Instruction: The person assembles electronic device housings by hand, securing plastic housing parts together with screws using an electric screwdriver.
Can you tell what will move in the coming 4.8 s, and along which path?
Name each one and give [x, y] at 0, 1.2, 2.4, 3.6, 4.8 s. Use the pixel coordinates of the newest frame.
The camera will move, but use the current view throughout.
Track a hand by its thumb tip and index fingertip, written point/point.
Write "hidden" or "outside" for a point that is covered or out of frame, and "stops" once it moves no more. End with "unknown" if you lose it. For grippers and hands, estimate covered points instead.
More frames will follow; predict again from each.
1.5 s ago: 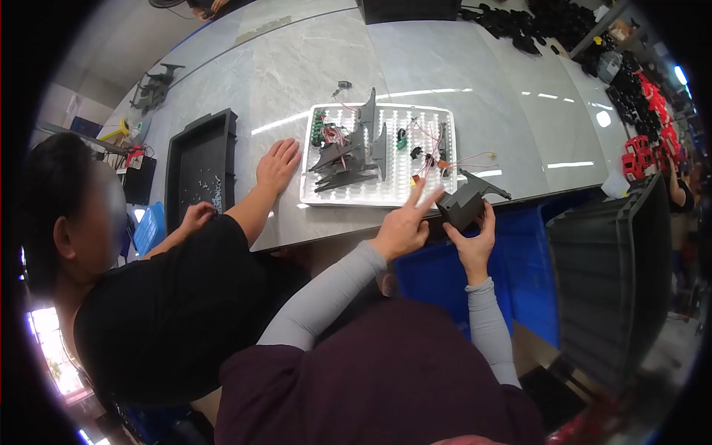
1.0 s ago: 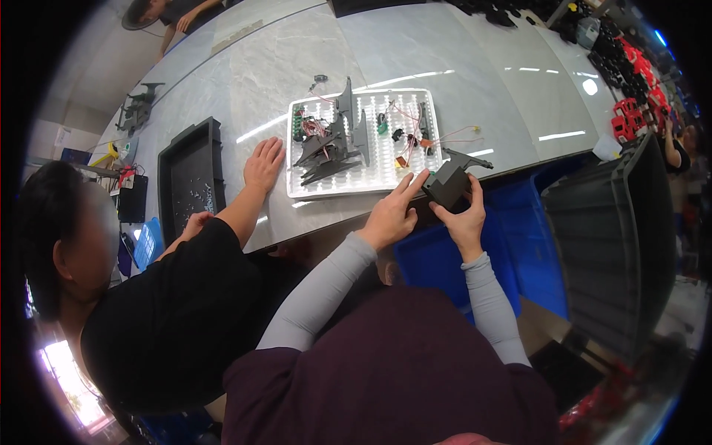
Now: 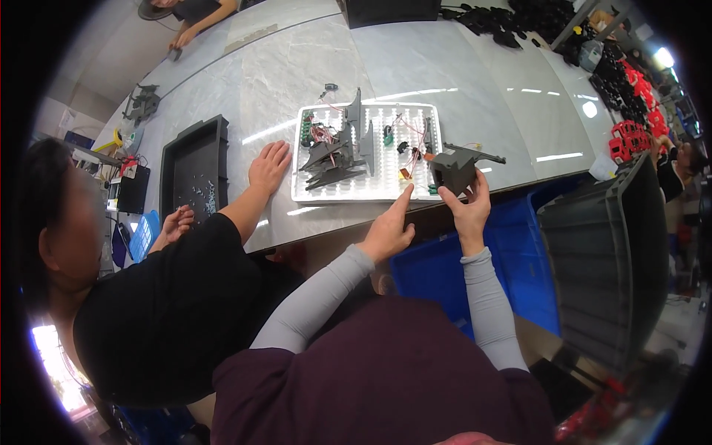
dark grey plastic device housing: [455, 170] [455, 180] [426, 191] stops
left hand: [410, 228]/[408, 185] [425, 215]/[425, 203] [409, 193]/[417, 184] [416, 197]/[415, 185] [416, 197]/[415, 183]
right hand: [441, 189]/[470, 166] [450, 204]/[466, 176] [442, 200]/[436, 186] [439, 199]/[439, 180] [440, 193]/[450, 174]

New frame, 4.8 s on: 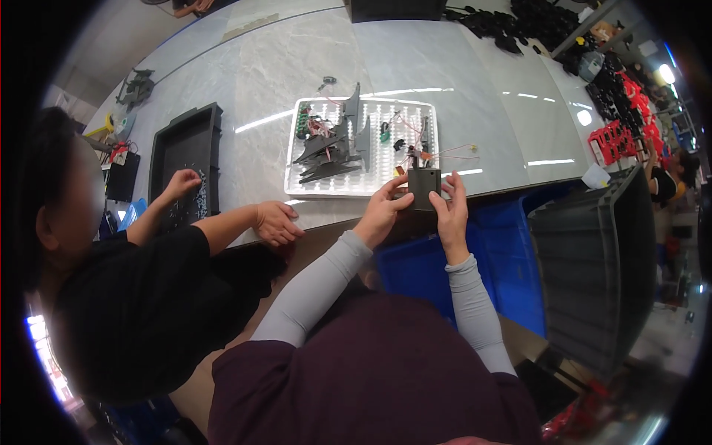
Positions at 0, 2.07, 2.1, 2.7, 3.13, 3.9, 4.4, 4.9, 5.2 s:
dark grey plastic device housing: [424, 187] [196, 427] [195, 427] [144, 376] [116, 333] [125, 321] [141, 309] [140, 311] [135, 318]
black corded electric screwdriver: hidden [92, 289] [92, 289] [120, 222] [86, 291] [75, 325] [94, 349] [94, 348] [88, 352]
left hand: [413, 195]/[412, 180] [190, 431]/[191, 422] [188, 430]/[190, 421] [140, 375]/[142, 369] [113, 333]/[115, 326] [120, 318]/[126, 314] [136, 307]/[140, 303] [135, 308]/[140, 305] [129, 314]/[135, 312]
right hand: [437, 192]/[447, 174] [139, 356]/[135, 351] [131, 343]/[127, 338] [129, 218]/[126, 203] [86, 293]/[84, 280] [83, 306]/[90, 303] [92, 331]/[104, 329] [90, 333]/[100, 328] [88, 335]/[98, 332]

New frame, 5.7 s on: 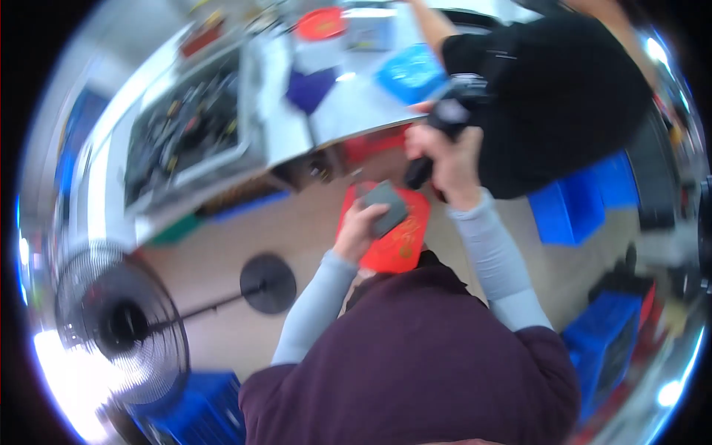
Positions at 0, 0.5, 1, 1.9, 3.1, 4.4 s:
dark grey plastic device housing: [383, 207] [367, 210] [365, 203] [379, 207] [381, 207] [354, 196]
black corded electric screwdriver: [442, 128] [389, 118] [412, 114] [401, 141] [407, 142] [441, 125]
left hand: [384, 206]/[384, 193] [366, 208]/[366, 198] [363, 202]/[362, 191] [383, 206]/[376, 194] [384, 205]/[373, 193] [344, 189]/[358, 183]
right hand: [418, 129]/[417, 109] [396, 109]/[375, 99] [436, 90]/[382, 88] [369, 136]/[377, 121] [375, 139]/[381, 124] [409, 112]/[413, 89]

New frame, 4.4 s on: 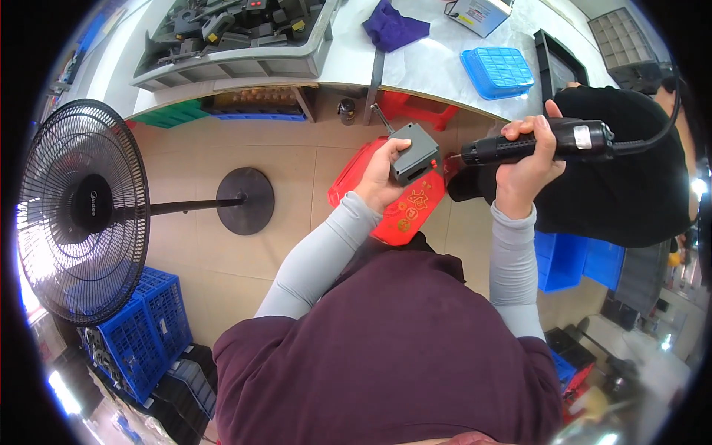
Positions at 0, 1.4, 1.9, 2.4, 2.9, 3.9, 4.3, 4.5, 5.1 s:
dark grey plastic device housing: [412, 152] [417, 144] [413, 145] [409, 147] [410, 158] [343, 164] [334, 151] [345, 156] [423, 187]
black corded electric screwdriver: [536, 142] [493, 157] [489, 157] [507, 155] [506, 146] [458, 102] [448, 102] [451, 105] [389, 111]
left hand: [406, 141]/[420, 142] [421, 141]/[416, 140] [416, 142]/[411, 142] [403, 138]/[410, 137] [395, 141]/[416, 142] [330, 158]/[347, 149] [326, 150]/[338, 145] [339, 153]/[345, 150] [427, 211]/[425, 198]
right hand: [537, 120]/[544, 101] [470, 138]/[487, 124] [466, 137]/[479, 130] [492, 132]/[508, 109] [494, 124]/[508, 106] [445, 87]/[457, 90] [434, 94]/[451, 96] [435, 98]/[450, 98] [415, 198]/[429, 167]

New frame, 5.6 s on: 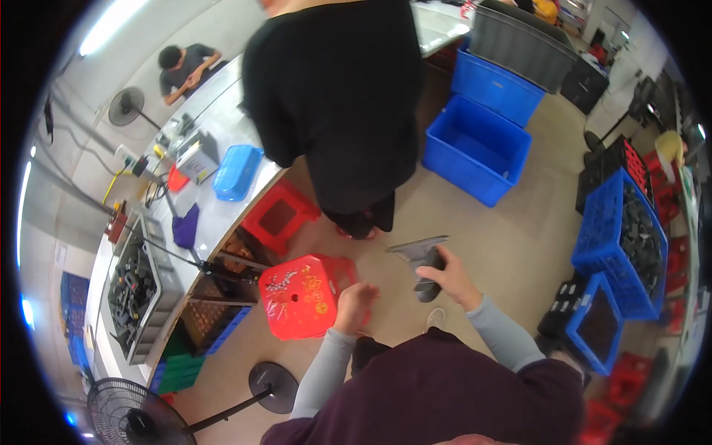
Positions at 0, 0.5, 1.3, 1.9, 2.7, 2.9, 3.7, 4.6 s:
dark grey plastic device housing: [426, 265] [539, 272] [454, 201] [471, 174] [464, 159] [475, 173] [507, 218] [502, 124]
left hand: [364, 283]/[372, 289] [432, 243]/[434, 241] [329, 259]/[333, 253] [299, 267]/[298, 263] [244, 270]/[241, 266] [214, 254]/[215, 249] [139, 225]/[134, 216] [505, 125]/[495, 115]
right hand: [418, 273]/[427, 248] [540, 265]/[542, 259] [455, 196]/[462, 188] [469, 163]/[470, 165] [461, 142]/[465, 152] [473, 154]/[474, 163] [509, 208]/[508, 206] [505, 120]/[499, 110]

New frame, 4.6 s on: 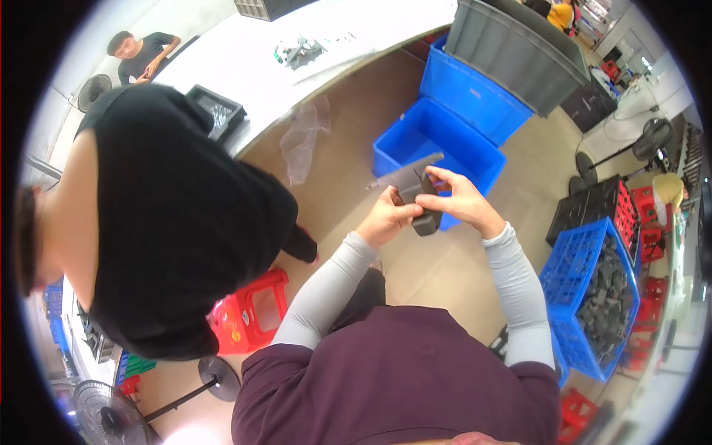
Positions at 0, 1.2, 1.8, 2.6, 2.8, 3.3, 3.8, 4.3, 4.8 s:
dark grey plastic device housing: [419, 199] [288, 67] [272, 61] [273, 52] [271, 53] [268, 50] [271, 56] [265, 67] [264, 80]
left hand: [418, 206]/[417, 179] [304, 72]/[287, 72] [281, 62]/[269, 64] [278, 56]/[268, 54] [277, 56]/[267, 54] [266, 53]/[263, 51] [263, 59]/[262, 58] [259, 67]/[259, 71] [256, 86]/[262, 85]
right hand: [421, 199]/[426, 170] [297, 62]/[289, 62] [278, 57]/[269, 57] [278, 50]/[268, 43] [281, 52]/[269, 44] [275, 37]/[266, 39] [276, 40]/[268, 41] [267, 44]/[263, 53] [258, 64]/[254, 64]

